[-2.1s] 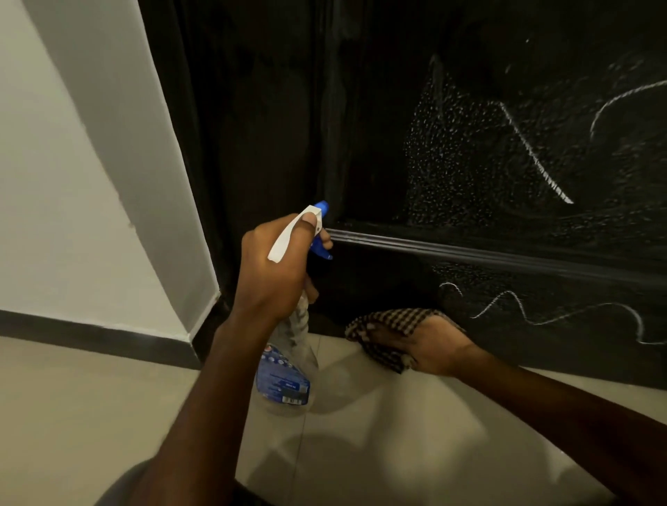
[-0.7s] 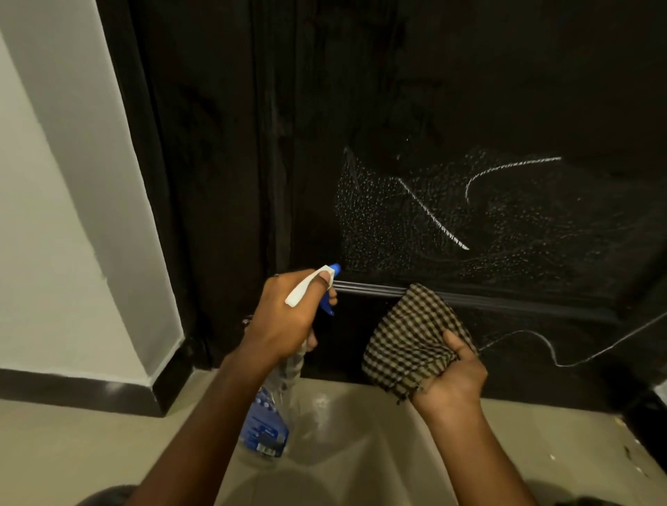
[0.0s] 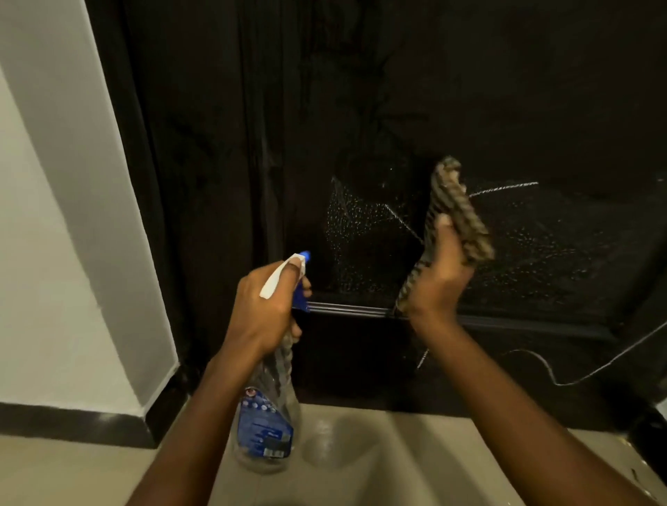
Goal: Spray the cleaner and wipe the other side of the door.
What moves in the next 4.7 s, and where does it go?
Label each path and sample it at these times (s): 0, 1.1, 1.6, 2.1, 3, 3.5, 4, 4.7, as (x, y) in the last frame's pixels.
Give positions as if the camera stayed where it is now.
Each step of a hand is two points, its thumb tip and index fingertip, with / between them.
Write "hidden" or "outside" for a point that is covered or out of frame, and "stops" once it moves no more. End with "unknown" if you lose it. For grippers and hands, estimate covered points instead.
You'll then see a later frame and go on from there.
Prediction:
clear spray bottle with blue label: (275, 373) (253, 350) (265, 317) (315, 309) (480, 314) (460, 323) (432, 325) (397, 335)
checkered cloth: (450, 224) (391, 288) (367, 244) (448, 129) outside (602, 209) (630, 225) (487, 309)
left hand: (296, 255)/(309, 286) (260, 230)/(281, 258) (274, 191)/(297, 222) (322, 178)/(346, 214) (539, 200)/(541, 238) (478, 222)/(487, 250) (454, 227)/(462, 251) (413, 238)/(420, 263)
right hand: (438, 217)/(451, 190) (376, 309)/(350, 279) (353, 271)/(326, 230) (409, 171)/(405, 104) (646, 171)/outside (525, 227)/(566, 178) (568, 222)/(621, 190) (462, 334)/(453, 288)

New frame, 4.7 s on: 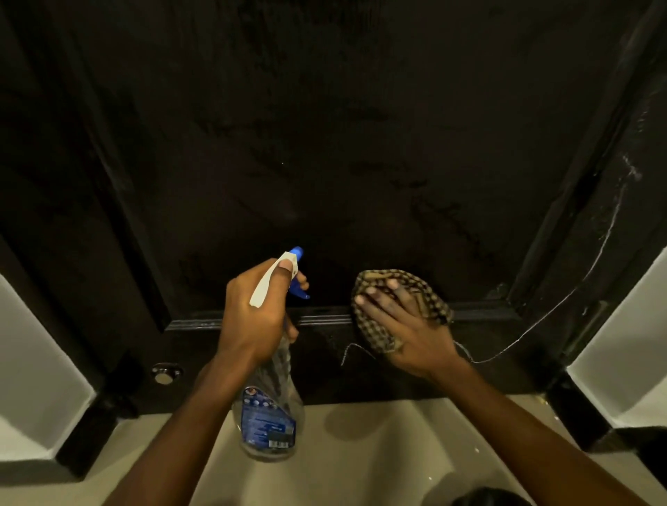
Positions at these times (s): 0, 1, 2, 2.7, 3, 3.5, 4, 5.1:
clear spray bottle with blue label: (271, 365) (353, 356) (475, 297) (471, 224) (473, 232) (508, 237) (492, 271) (460, 337)
checkered cloth: (396, 307) (517, 292) (630, 245) (663, 64) outside outside outside (584, 305)
left hand: (284, 259)/(304, 280) (383, 242)/(395, 269) (560, 144)/(556, 195) (544, 27)/(543, 91) (555, 38)/(551, 103) (599, 57)/(592, 121) (573, 122)/(567, 174) (516, 237)/(516, 272)
right hand: (377, 332)/(360, 290) (487, 267)/(525, 264) (664, 233)/(650, 226) (586, 88)/(630, 31) (611, 130)/outside (651, 139)/outside (617, 197)/outside (543, 293)/(567, 289)

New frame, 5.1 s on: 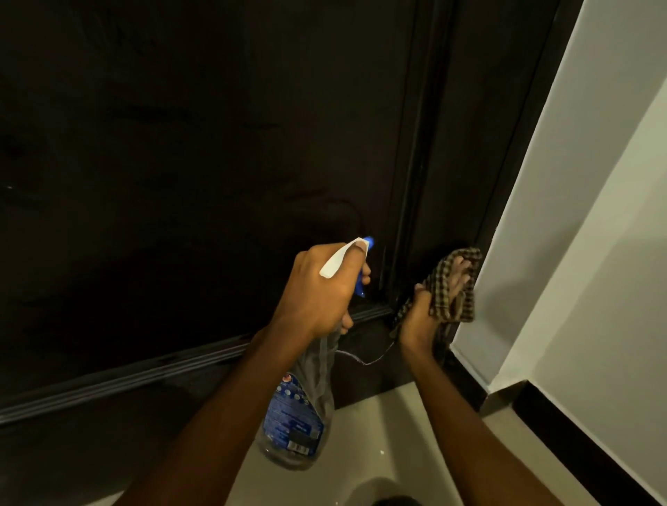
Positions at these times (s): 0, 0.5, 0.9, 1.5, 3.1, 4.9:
clear spray bottle with blue label: (315, 361) (308, 389) (289, 402) (283, 409) (292, 428) (230, 473)
checkered cloth: (450, 287) (437, 289) (426, 292) (407, 295) (430, 344) hidden
left hand: (357, 239)/(366, 275) (349, 282)/(358, 314) (332, 304)/(339, 328) (324, 301)/(332, 335) (340, 327)/(344, 355) (274, 351)/(284, 378)

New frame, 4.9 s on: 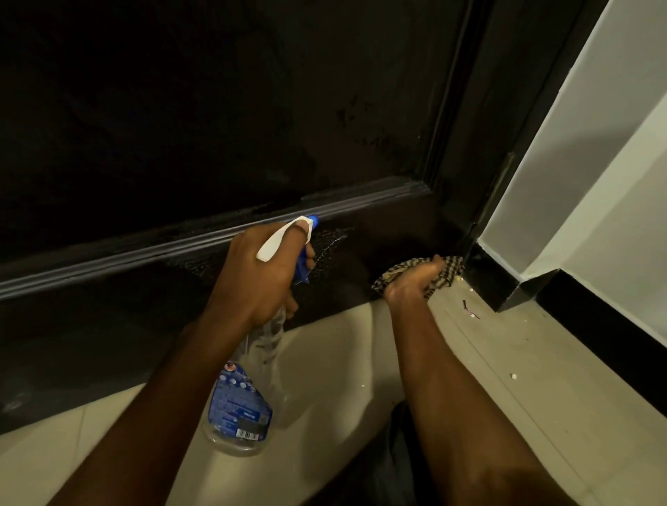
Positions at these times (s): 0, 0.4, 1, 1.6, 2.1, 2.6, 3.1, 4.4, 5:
clear spray bottle with blue label: (261, 346) (305, 326) (257, 370) (201, 399) (215, 398) (202, 410) (108, 456) outside (44, 446)
checkered cloth: hidden hidden (394, 225) (312, 266) (363, 267) (361, 295) (280, 256) (261, 281) (332, 229)
left hand: (299, 217)/(312, 252) (351, 210)/(356, 244) (301, 244)/(309, 279) (229, 258)/(245, 290) (227, 260)/(252, 289) (238, 264)/(257, 294) (144, 291)/(168, 324) outside (42, 274)/(96, 294)

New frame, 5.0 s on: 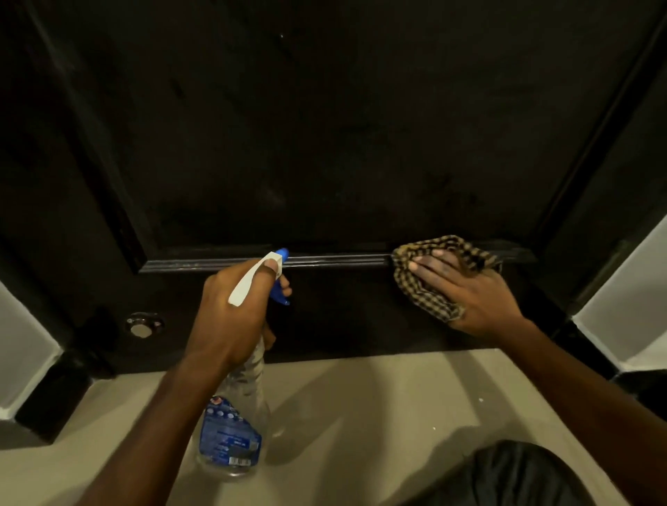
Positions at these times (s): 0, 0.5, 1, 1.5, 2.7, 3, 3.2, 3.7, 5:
clear spray bottle with blue label: (242, 373) (310, 365) (359, 361) (320, 368) (158, 411) (82, 401) (71, 409) (37, 412) outside
checkered cloth: (443, 273) (386, 277) (528, 274) (502, 275) (360, 280) (232, 279) (241, 282) (211, 282) (121, 15)
left hand: (268, 258)/(287, 280) (342, 247)/(353, 275) (392, 253)/(397, 275) (351, 257)/(360, 278) (192, 273)/(213, 306) (67, 258)/(128, 275) (75, 264)/(114, 283) (25, 269)/(63, 282) outside
right hand: (427, 298)/(413, 257) (371, 302)/(357, 260) (505, 288)/(506, 252) (466, 263)/(498, 253) (334, 305)/(333, 257) (220, 312)/(192, 259) (237, 311)/(210, 265) (199, 324)/(173, 264) (106, 76)/outside

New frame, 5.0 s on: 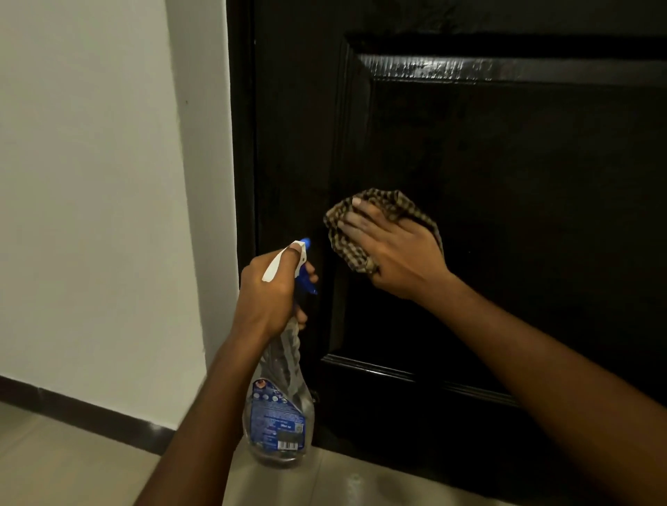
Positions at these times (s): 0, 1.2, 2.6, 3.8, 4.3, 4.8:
clear spray bottle with blue label: (281, 360) (362, 326) (462, 404) outside outside hidden
checkered cloth: (379, 230) (483, 297) (619, 406) outside outside hidden
left hand: (292, 244)/(312, 267) (383, 200)/(397, 233) (491, 267)/(502, 304) outside outside unknown
right hand: (362, 256)/(349, 219) (461, 323)/(446, 279) (599, 419)/(577, 383) outside outside unknown

